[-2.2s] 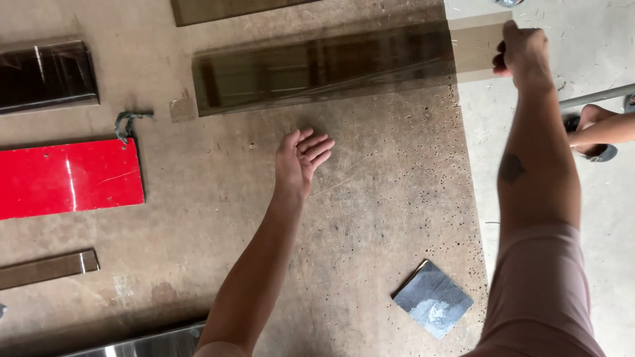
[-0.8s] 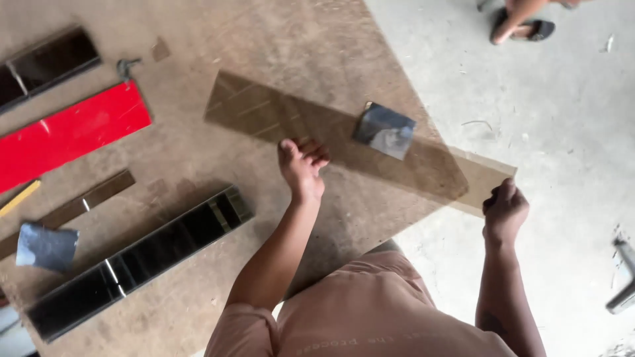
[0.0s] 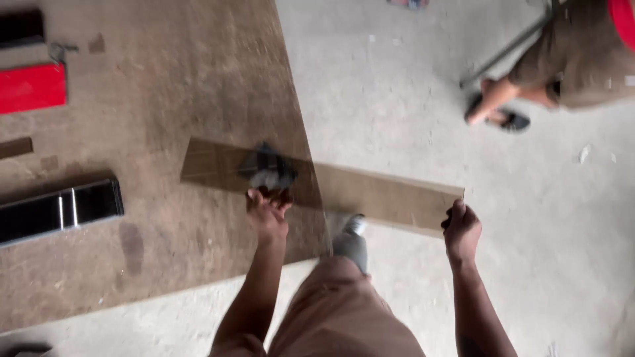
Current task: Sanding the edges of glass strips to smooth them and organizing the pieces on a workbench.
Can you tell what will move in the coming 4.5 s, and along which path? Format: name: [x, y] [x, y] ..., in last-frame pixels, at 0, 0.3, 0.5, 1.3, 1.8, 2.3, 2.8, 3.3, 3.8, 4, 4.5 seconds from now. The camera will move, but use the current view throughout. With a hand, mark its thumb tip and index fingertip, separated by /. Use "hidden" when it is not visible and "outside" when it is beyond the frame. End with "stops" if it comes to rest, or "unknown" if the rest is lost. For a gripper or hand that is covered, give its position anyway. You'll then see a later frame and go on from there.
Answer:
tinted glass strips: [322, 185] [332, 106] [338, 58] outside outside outside outside outside outside outside outside
left hand: [250, 190]/[262, 194] [269, 131]/[275, 128] [284, 78]/[293, 78] outside outside outside outside outside outside outside outside
right hand: [462, 199]/[447, 214] [469, 107]/[457, 126] [478, 50]/[468, 67] outside outside outside outside outside outside outside outside

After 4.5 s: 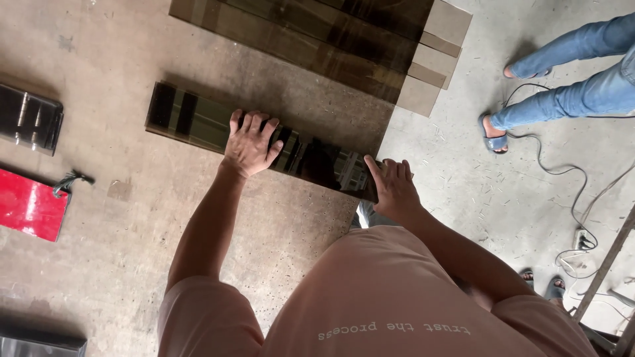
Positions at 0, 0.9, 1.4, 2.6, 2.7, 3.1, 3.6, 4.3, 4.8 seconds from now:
bundle of tinted glass strips: [322, 36] [322, 36] [322, 36] [321, 21] [322, 23] [314, 28] [308, 41] [300, 53] [295, 67]
left hand: [283, 143]/[277, 121] [158, 84]/[143, 75] [206, 157]/[229, 120] outside outside [343, 27]/outside [338, 44]/[333, 9] [331, 61]/[324, 24] [287, 97]/[310, 57]
right hand: [380, 202]/[368, 157] [423, 157]/[401, 164] [371, 211]/[369, 161] [431, 20]/outside [424, 28]/outside [413, 50]/[434, 22] [400, 72]/[419, 43] [390, 117]/[407, 62] [389, 136]/[391, 81]

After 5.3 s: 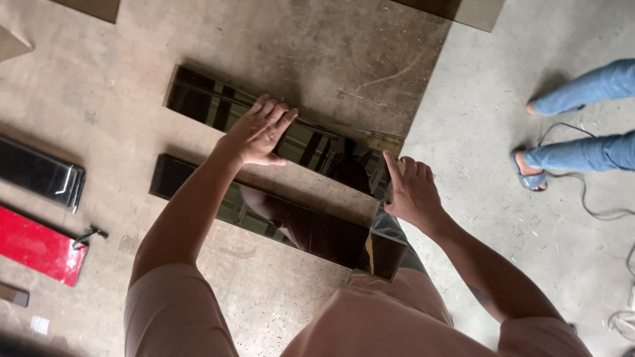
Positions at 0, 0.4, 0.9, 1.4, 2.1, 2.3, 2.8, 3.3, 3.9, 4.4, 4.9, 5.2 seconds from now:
bundle of tinted glass strips: [291, 136] [298, 134] [302, 133] [302, 136] [295, 138] [294, 136] [312, 150] [282, 194] [293, 212] [286, 211] [275, 210] [269, 211]
left hand: [283, 166]/[296, 112] [170, 61]/[159, 55] [172, 49]/[178, 56] [232, 110]/[232, 70] [221, 137]/[233, 94] [230, 126]/[209, 81] [258, 140]/[264, 139] [233, 205]/[242, 192] [244, 223]/[245, 227] [235, 227]/[238, 225] [196, 266]/[200, 256] [182, 267]/[171, 258]
right hand: [388, 205]/[388, 154] [464, 162]/[444, 162] [442, 160]/[423, 162] [440, 164]/[422, 166] [407, 180]/[405, 178] [407, 178]/[413, 183] [425, 191]/[432, 192] [416, 233]/[415, 225] [412, 252]/[410, 244] [404, 258]/[405, 245] [403, 258]/[407, 246] [419, 279]/[444, 247]

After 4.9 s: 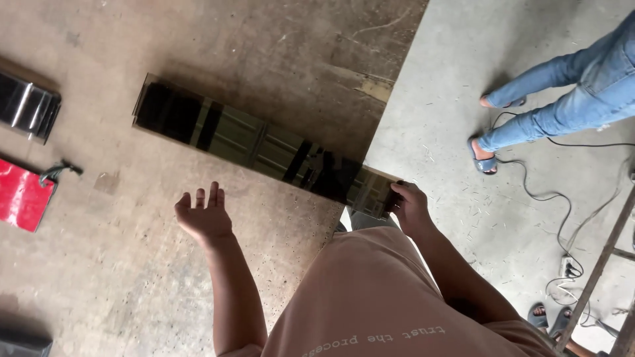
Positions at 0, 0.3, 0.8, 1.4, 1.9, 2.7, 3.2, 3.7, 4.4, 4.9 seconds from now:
tinted glass strip: outside outside outside outside outside [370, 14] [270, 142] [275, 160] [268, 155] [268, 155]
left hand: [185, 198]/[185, 195] [172, 193]/[158, 187] [273, 189]/[304, 158] [271, 187]/[303, 152] [336, 128]/[326, 107] [339, 37]/[349, 27] [301, 173]/[303, 154] [296, 184]/[300, 169] [250, 210]/[244, 197] [238, 218]/[240, 199]
right hand: [387, 193]/[390, 184] [404, 203]/[425, 175] [358, 211]/[346, 166] [357, 214]/[349, 156] outside [446, 105]/[442, 83] [409, 186]/[399, 168] [395, 197]/[387, 181] [410, 188]/[422, 194] outside

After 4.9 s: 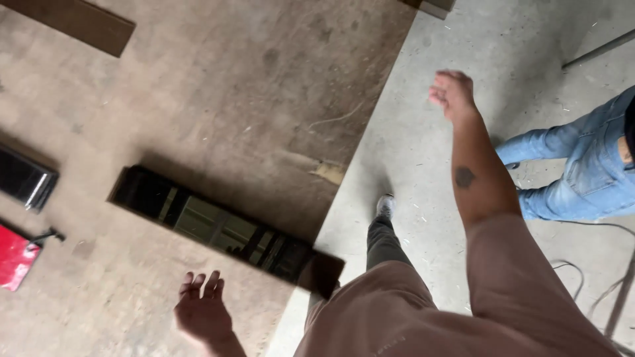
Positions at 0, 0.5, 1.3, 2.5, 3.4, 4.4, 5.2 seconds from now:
tinted glass strips: [432, 7] [432, 7] outside outside outside outside outside
left hand: [183, 298]/[189, 278] [295, 231]/[297, 215] outside outside outside outside outside
right hand: [434, 73]/[435, 73] outside outside outside outside outside outside

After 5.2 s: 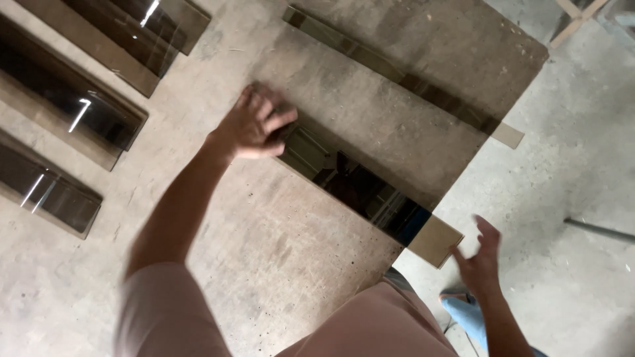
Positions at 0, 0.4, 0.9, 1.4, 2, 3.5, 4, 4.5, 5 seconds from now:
tinted glass strips: [349, 176] [339, 167] [344, 170] [345, 175] [336, 192] outside outside outside outside
tinted glass strips: [349, 176] [339, 167] [344, 170] [345, 175] [336, 192] outside outside outside outside
left hand: [283, 142]/[289, 103] [267, 155]/[305, 131] [230, 98]/[230, 91] [306, 181]/[315, 179] [297, 197]/[307, 189] outside outside outside outside
right hand: [449, 250]/[474, 220] [420, 258]/[426, 211] [481, 238]/[485, 228] [449, 239]/[448, 234] [461, 260]/[455, 249] outside outside outside outside

